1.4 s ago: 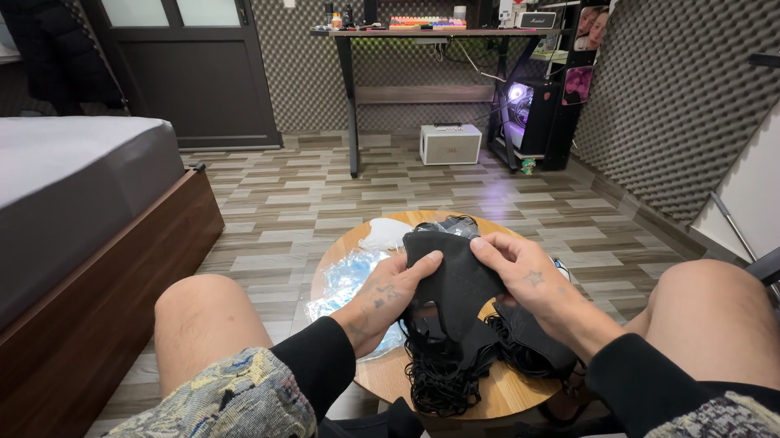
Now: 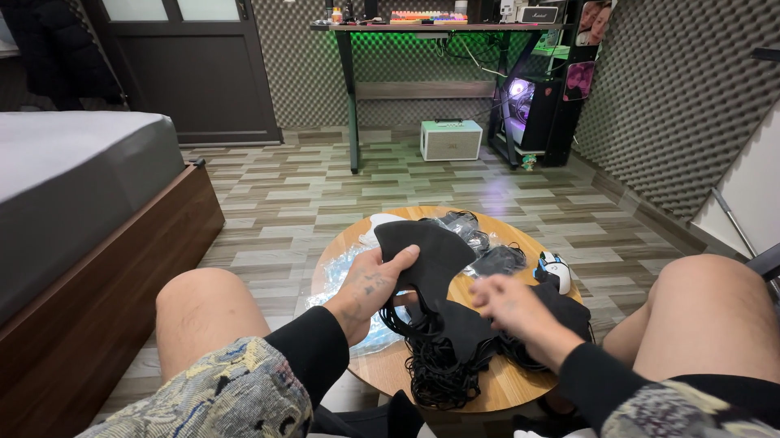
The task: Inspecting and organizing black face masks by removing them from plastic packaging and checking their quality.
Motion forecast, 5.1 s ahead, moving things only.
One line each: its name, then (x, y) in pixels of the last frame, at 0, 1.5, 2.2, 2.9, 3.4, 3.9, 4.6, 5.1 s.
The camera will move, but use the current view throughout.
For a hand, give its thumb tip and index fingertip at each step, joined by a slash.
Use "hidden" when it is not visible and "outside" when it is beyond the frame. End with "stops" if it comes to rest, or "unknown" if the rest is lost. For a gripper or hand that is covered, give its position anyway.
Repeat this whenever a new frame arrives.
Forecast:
stack of black face masks: (425, 258) (423, 255) (414, 255) (408, 246) (445, 268) (453, 263) (457, 272) (421, 255)
black face mask: (463, 328) (449, 335) (499, 307) (452, 273) (452, 268) hidden hidden hidden
left hand: (425, 243)/(424, 259) (411, 244)/(421, 253) (409, 242)/(405, 253) (438, 250)/(439, 265) (437, 209)/(454, 246) (432, 210)/(433, 217) (442, 229)/(452, 247) (414, 250)/(422, 259)
right hand: (479, 280)/(475, 293) (459, 353)/(468, 318) (505, 284)/(505, 281) (474, 251)/(481, 250) (470, 241)/(479, 240) (479, 225)/(468, 228) (482, 235)/(469, 251) (452, 310)/(452, 318)

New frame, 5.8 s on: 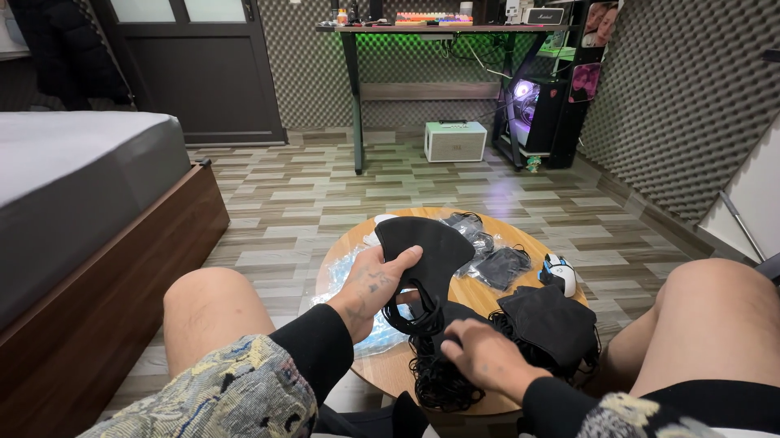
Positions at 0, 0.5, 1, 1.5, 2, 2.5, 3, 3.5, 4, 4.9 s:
stack of black face masks: (427, 254) (425, 253) (426, 255) (423, 255) (428, 250) (419, 242) (424, 247) (446, 270) (459, 268) (459, 272)
black face mask: (461, 321) (461, 321) (458, 336) (470, 325) (485, 309) (457, 273) (468, 294) (464, 273) hidden hidden
left hand: (418, 248)/(426, 258) (416, 247)/(424, 255) (417, 249)/(426, 255) (421, 246)/(418, 256) (433, 253)/(428, 261) (448, 258)/(446, 272) (444, 256)/(444, 270) (433, 224)/(446, 258) (454, 236)/(457, 253) (438, 221)/(447, 237)
right hand: (443, 344)/(448, 339) (463, 359)/(468, 332) (466, 361)/(479, 323) (489, 306)/(487, 302) (486, 267)/(487, 269) (469, 245)/(472, 247) (482, 262)/(487, 271) (472, 246)/(476, 246) (477, 231)/(470, 227) (476, 236)/(468, 241)

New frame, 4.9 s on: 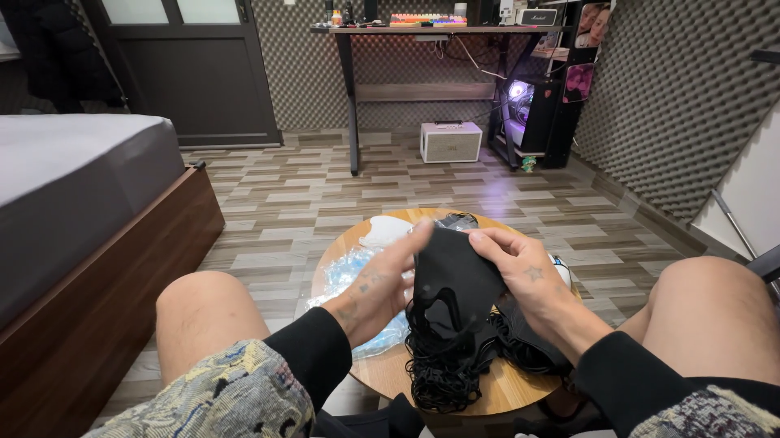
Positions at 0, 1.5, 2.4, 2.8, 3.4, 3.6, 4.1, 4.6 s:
stack of black face masks: (453, 273) (421, 265) (420, 264) (420, 264) (416, 262) (410, 259) (396, 257) (423, 273)
black face mask: hidden (448, 329) (447, 336) (451, 345) (495, 290) (516, 286) (453, 269) (446, 271)
left hand: (431, 222)/(442, 238) (414, 256)/(420, 260) (413, 256)/(415, 261) (411, 255)/(417, 261) (416, 248)/(409, 256) (409, 246)/(402, 255) (433, 258)/(432, 275) (445, 252)/(446, 271)
right hand: (470, 237)/(462, 242) (458, 346)/(461, 331) (463, 346)/(468, 346) (470, 345)/(474, 334) (509, 268)/(509, 263) (525, 262)/(525, 260) (472, 245)/(471, 240) (463, 252)/(471, 249)

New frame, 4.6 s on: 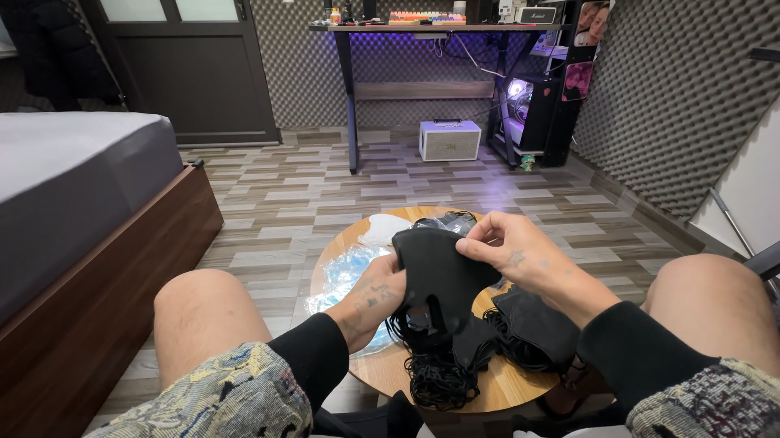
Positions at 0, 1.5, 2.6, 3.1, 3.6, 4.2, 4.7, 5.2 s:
stack of black face masks: (420, 270) (457, 263) (416, 251) (416, 252) (415, 252) (410, 254) (401, 258) (438, 267)
black face mask: (472, 343) (472, 343) (472, 343) (438, 336) (436, 346) (502, 301) (446, 272) (448, 264)
left hand: (442, 249)/(443, 268) (421, 200)/(436, 221) (407, 241)/(416, 253) (406, 244)/(416, 255) (405, 243)/(414, 254) (409, 243)/(402, 252) (435, 259)/(434, 273) (418, 214)/(448, 258)
right hand: (460, 249)/(469, 246) (481, 229)/(474, 249) (441, 359)/(446, 336) (455, 341)/(459, 316) (465, 337)/(472, 333) (517, 278)/(518, 269) (462, 251)/(462, 243) (463, 249)/(473, 243)

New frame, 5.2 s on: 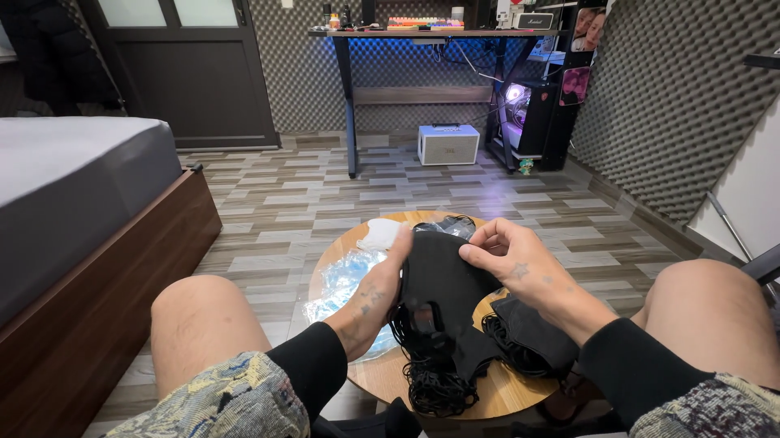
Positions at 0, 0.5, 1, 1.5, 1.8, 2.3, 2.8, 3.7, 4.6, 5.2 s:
stack of black face masks: (436, 273) (452, 269) (457, 267) (451, 270) (425, 257) (408, 252) (412, 255) (407, 254) (417, 271) (441, 261)
black face mask: (473, 349) (473, 349) (473, 349) (473, 349) (473, 349) (473, 349) (433, 341) (480, 329) (433, 273) (440, 261)
left hand: (416, 220)/(446, 263) (448, 233)/(446, 245) (416, 217)/(428, 217) (457, 256)/(458, 272) (420, 242)/(418, 257) (397, 245)/(408, 254) (399, 247)/(412, 257) (405, 242)/(404, 253) (437, 256)/(438, 272) (435, 232)/(439, 245)
right hand: (461, 254)/(471, 248) (476, 233)/(469, 243) (481, 242)/(468, 257) (475, 233)/(469, 257) (479, 251)/(459, 274) (437, 363)/(441, 341) (454, 349)/(455, 327) (486, 295)/(482, 295) (449, 239)/(457, 239) (468, 220)/(456, 222)

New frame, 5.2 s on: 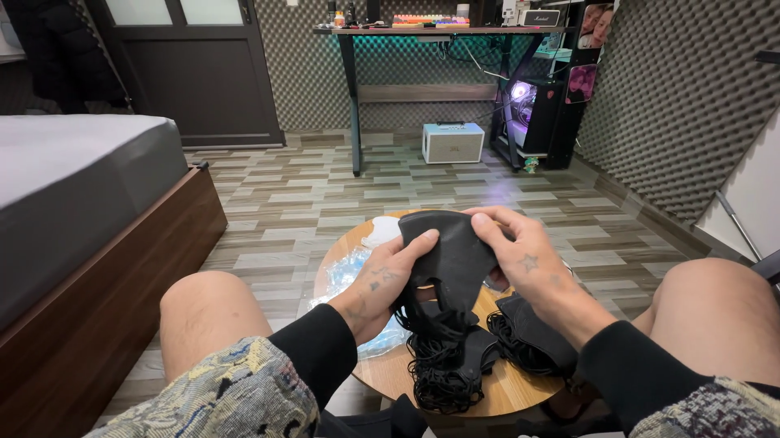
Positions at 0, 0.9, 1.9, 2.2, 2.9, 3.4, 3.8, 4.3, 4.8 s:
stack of black face masks: (447, 258) (456, 258) (496, 299) (494, 305) (489, 307) (491, 294) (469, 312) (464, 320) (505, 248)
clear plastic bag: hidden hidden (366, 297) (366, 297) (374, 287) (422, 227) (423, 252) (421, 248) (433, 268)
left hand: (441, 228)/(445, 242) (412, 203)/(430, 209) (374, 305)/(341, 292) (344, 323)/(320, 325) (358, 273)/(359, 270) (412, 225)/(411, 232) (410, 239)/(412, 245) (401, 238)/(398, 249) (413, 259)/(404, 251)
right hand: (474, 217)/(462, 219) (490, 226)/(476, 248) (503, 288)/(497, 292) (505, 294)/(498, 303) (500, 296)/(488, 309) (507, 281)/(471, 284) (484, 299)/(464, 311) (475, 309)/(462, 308) (505, 240)/(507, 229)

